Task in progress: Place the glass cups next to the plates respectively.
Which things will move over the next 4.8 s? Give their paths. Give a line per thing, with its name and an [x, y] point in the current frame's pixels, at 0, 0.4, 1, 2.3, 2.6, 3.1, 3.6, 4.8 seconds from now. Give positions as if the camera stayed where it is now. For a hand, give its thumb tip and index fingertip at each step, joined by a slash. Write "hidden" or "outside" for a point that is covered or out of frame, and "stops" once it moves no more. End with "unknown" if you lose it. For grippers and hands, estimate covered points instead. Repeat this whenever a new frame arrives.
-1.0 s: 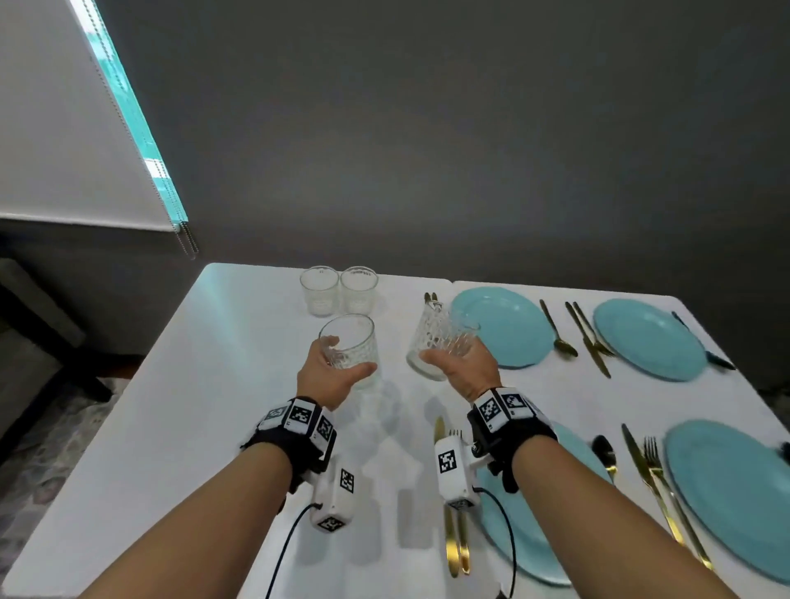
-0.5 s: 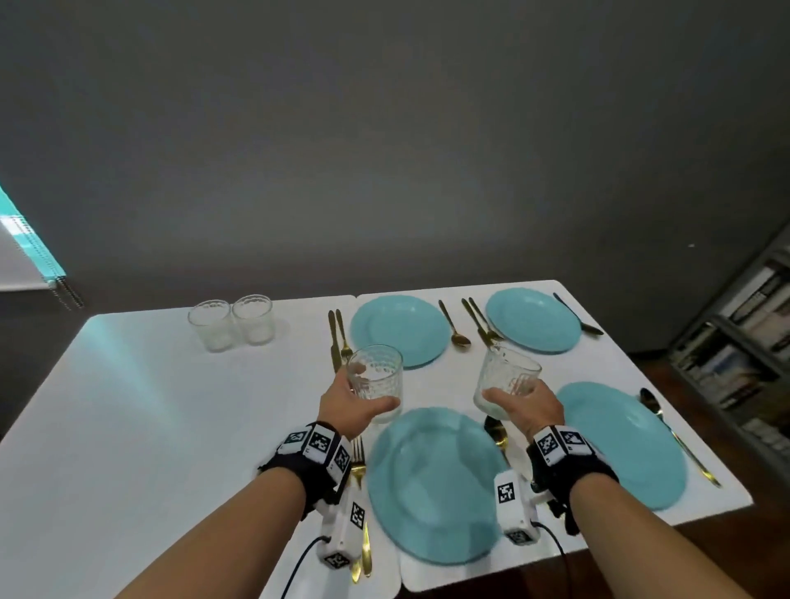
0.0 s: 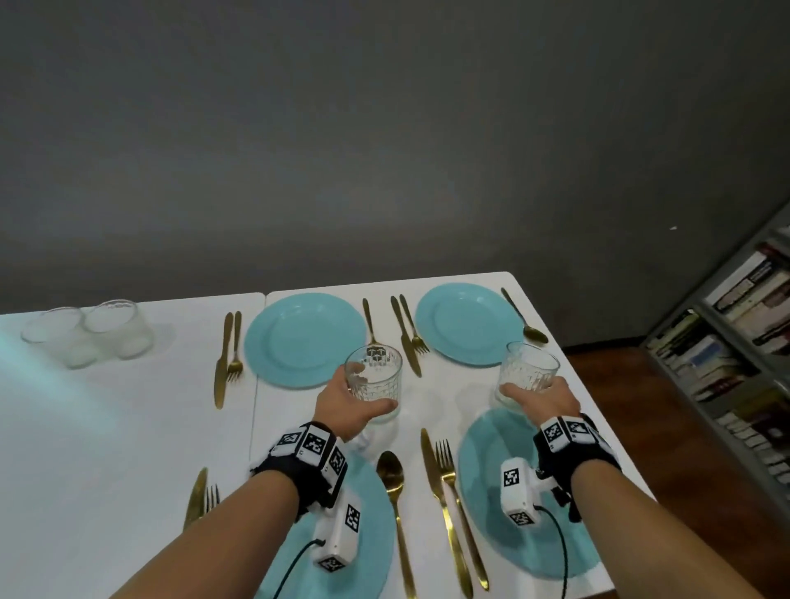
clear textured glass cup: [374, 378] [398, 372] [408, 376] [451, 383] [456, 380] stops
clear textured glass cup: [526, 373] [548, 368] stops
left hand: [394, 405]/[362, 370] [419, 395]/[386, 364] [429, 398]/[394, 367] [469, 409]/[435, 371] [474, 409]/[439, 369] [351, 356]/[339, 346] [73, 374]/[46, 377] [84, 355]/[58, 341]
right hand: [502, 387]/[540, 386] [527, 380]/[566, 378] [526, 380]/[568, 377] [494, 416]/[506, 408] [497, 408]/[503, 398] [400, 336]/[400, 328] [153, 360]/[165, 351] [107, 355]/[148, 329]

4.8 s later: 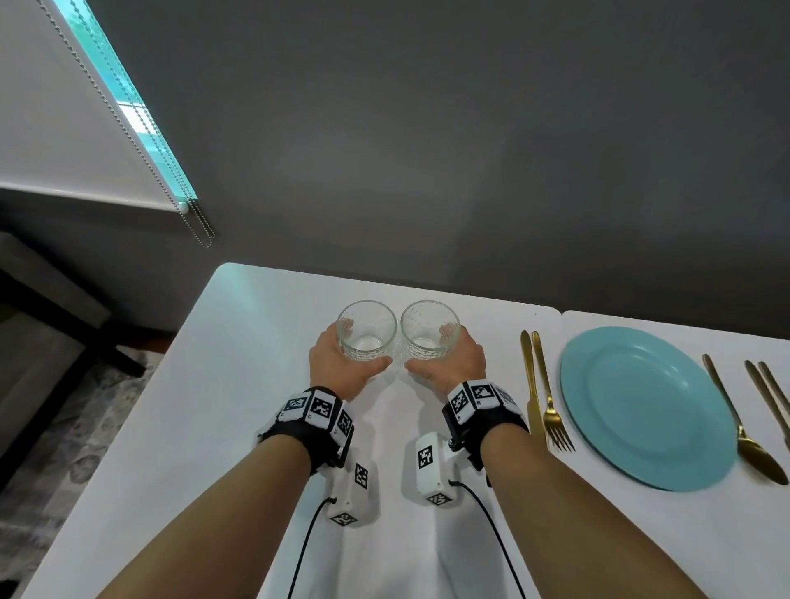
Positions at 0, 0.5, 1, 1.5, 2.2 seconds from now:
clear textured glass cup: [365, 333] [410, 354] [613, 484] [691, 552] [722, 559]
clear textured glass cup: [430, 333] [544, 365] outside outside outside
left hand: [388, 358]/[353, 327] [435, 381]/[392, 342] [637, 524]/[568, 448] [714, 597]/[633, 502] outside/[669, 518]
right hand: [410, 363]/[440, 334] [513, 392]/[535, 367] [781, 566]/outside outside outside

